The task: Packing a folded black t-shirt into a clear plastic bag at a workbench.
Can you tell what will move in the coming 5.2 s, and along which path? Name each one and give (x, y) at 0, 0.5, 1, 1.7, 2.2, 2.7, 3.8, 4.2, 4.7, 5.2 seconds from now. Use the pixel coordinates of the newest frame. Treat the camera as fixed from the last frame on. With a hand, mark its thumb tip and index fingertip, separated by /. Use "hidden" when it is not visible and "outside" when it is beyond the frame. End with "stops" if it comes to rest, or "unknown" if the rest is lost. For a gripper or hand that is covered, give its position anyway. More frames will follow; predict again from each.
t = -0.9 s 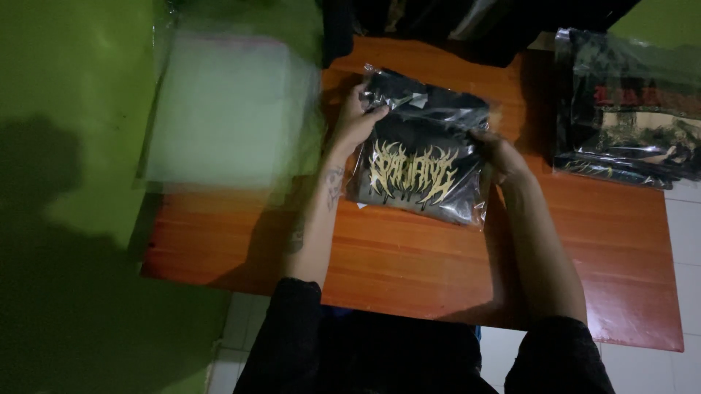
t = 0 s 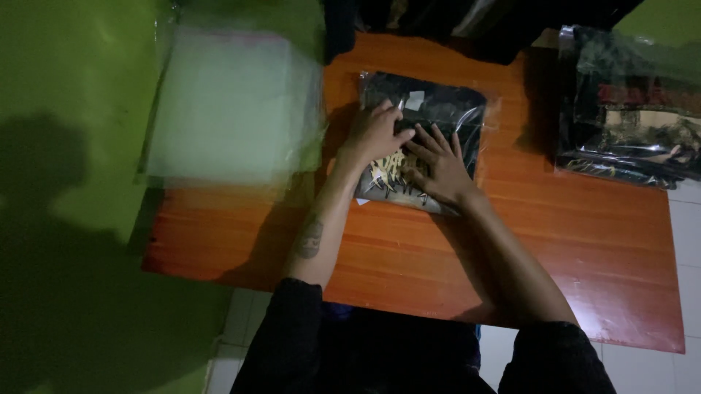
black t-shirt with yellow logo in clear plastic bag: (421, 142) (424, 143) (425, 143) (425, 147) (416, 148) (418, 144) (501, 111) (667, 69) (651, 89) (678, 88)
left hand: (411, 132)/(398, 119) (395, 136)/(400, 121) (403, 142)/(401, 127) (411, 146)/(405, 120) (395, 123)/(385, 97) (379, 164)/(356, 170) (444, 134)/(438, 117) (607, 84)/(600, 65) (607, 99)/(588, 94) (608, 123)/(584, 80)
right hand: (403, 172)/(406, 141) (405, 165)/(407, 134) (411, 150)/(433, 112) (424, 141)/(451, 118) (460, 132)/(471, 127) (474, 150)/(471, 167) (598, 128)/(595, 140) outside outside (687, 69)/outside

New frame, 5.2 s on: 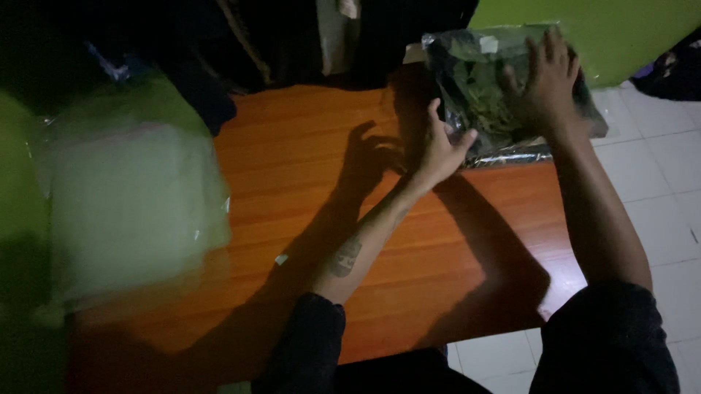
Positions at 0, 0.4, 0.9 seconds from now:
left hand: (470, 131)/(438, 100) (467, 149)/(466, 120) (466, 140)/(467, 118)
right hand: (509, 72)/(532, 36) (580, 105)/(591, 93) (580, 111)/(580, 102)

